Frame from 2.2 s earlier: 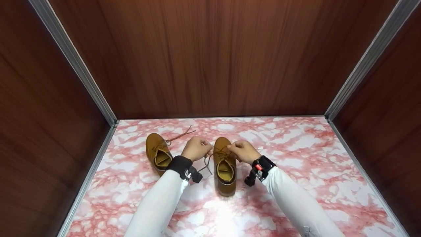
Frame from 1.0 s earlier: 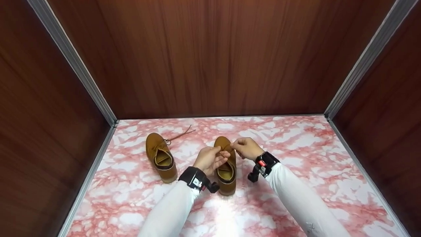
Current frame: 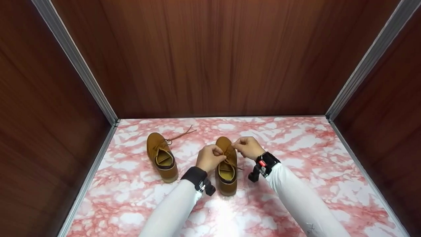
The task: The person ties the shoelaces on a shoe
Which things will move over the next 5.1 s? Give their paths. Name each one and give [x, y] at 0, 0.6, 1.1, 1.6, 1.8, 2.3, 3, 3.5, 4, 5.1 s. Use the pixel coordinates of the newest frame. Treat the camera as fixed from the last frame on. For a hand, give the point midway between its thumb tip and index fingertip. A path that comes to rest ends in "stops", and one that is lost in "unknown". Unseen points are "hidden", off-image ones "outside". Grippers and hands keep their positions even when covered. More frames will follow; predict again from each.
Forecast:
right hand: [236, 145] [237, 144] [240, 143] [232, 160] [231, 161] [238, 158] [236, 152] [230, 152] [233, 153] [234, 155]

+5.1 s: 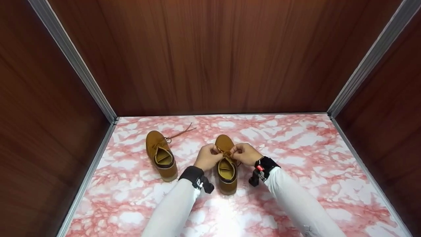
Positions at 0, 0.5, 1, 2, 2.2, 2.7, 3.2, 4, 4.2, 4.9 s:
left hand: [224, 153] [225, 152] [223, 148] [227, 149] [226, 149] [224, 148] [221, 146] [218, 146] stops
right hand: [234, 154] [233, 153] [233, 153] [235, 152] [237, 153] [232, 157] [237, 153] [243, 149] [241, 152] [245, 150]

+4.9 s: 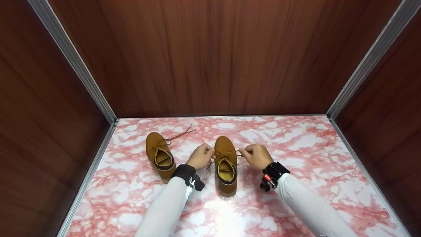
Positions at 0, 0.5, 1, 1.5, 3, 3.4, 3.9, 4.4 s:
left hand: [217, 149] [218, 152] [215, 151] [211, 157] [212, 159] [214, 158] [216, 160] [217, 163]
right hand: [244, 152] [244, 154] [250, 151] [254, 153] [256, 158] [254, 158] [251, 158] [249, 156]

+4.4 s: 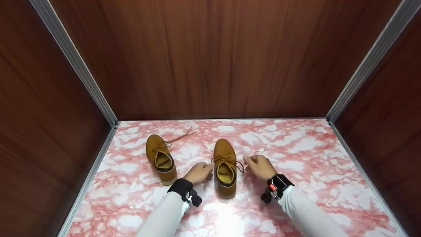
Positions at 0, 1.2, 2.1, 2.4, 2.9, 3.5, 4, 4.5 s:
tan suede shoe: [225, 168] [232, 159] [238, 140] stops
brown shoelace: [227, 161] [233, 151] [240, 134] stops
left hand: [216, 165] [234, 164] [236, 150] [235, 151] [230, 149] [206, 134] [166, 135] [155, 151]
right hand: [248, 159] [245, 167] [251, 144] [250, 144] [251, 143] [244, 135] [221, 140] [208, 154]

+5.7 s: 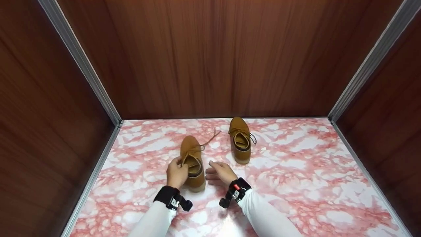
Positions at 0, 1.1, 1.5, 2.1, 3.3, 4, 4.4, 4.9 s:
tan suede shoe: [193, 163] [220, 172] stops
brown shoelace: [203, 145] [227, 157] [228, 158] [225, 155] [220, 161] [221, 160] [226, 156] [230, 152]
left hand: [187, 158] [218, 167] [225, 159] [219, 151] [208, 136] [216, 135] [227, 136] [226, 152]
right hand: [213, 161] [229, 170] [233, 161] [236, 151] [238, 136] [241, 132] [243, 128] [235, 128]

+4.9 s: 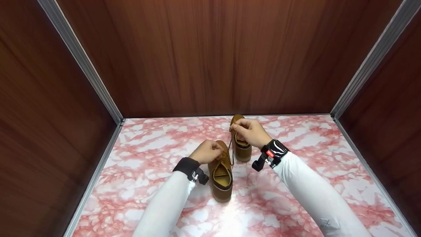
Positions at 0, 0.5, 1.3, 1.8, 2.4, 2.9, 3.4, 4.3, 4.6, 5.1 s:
brown shoelace: [231, 150] [229, 147] [227, 154] [228, 154] [228, 147] [227, 144] [223, 142] [216, 153] [218, 154] [216, 156]
left hand: [226, 150] [229, 155] [226, 152] [227, 149] [222, 144] [223, 144] [222, 143] [215, 149] [215, 153] [214, 158]
right hand: [235, 126] [229, 122] [234, 158] [236, 163] [240, 155] [238, 144] [232, 137] [222, 151] [228, 151] [224, 155]

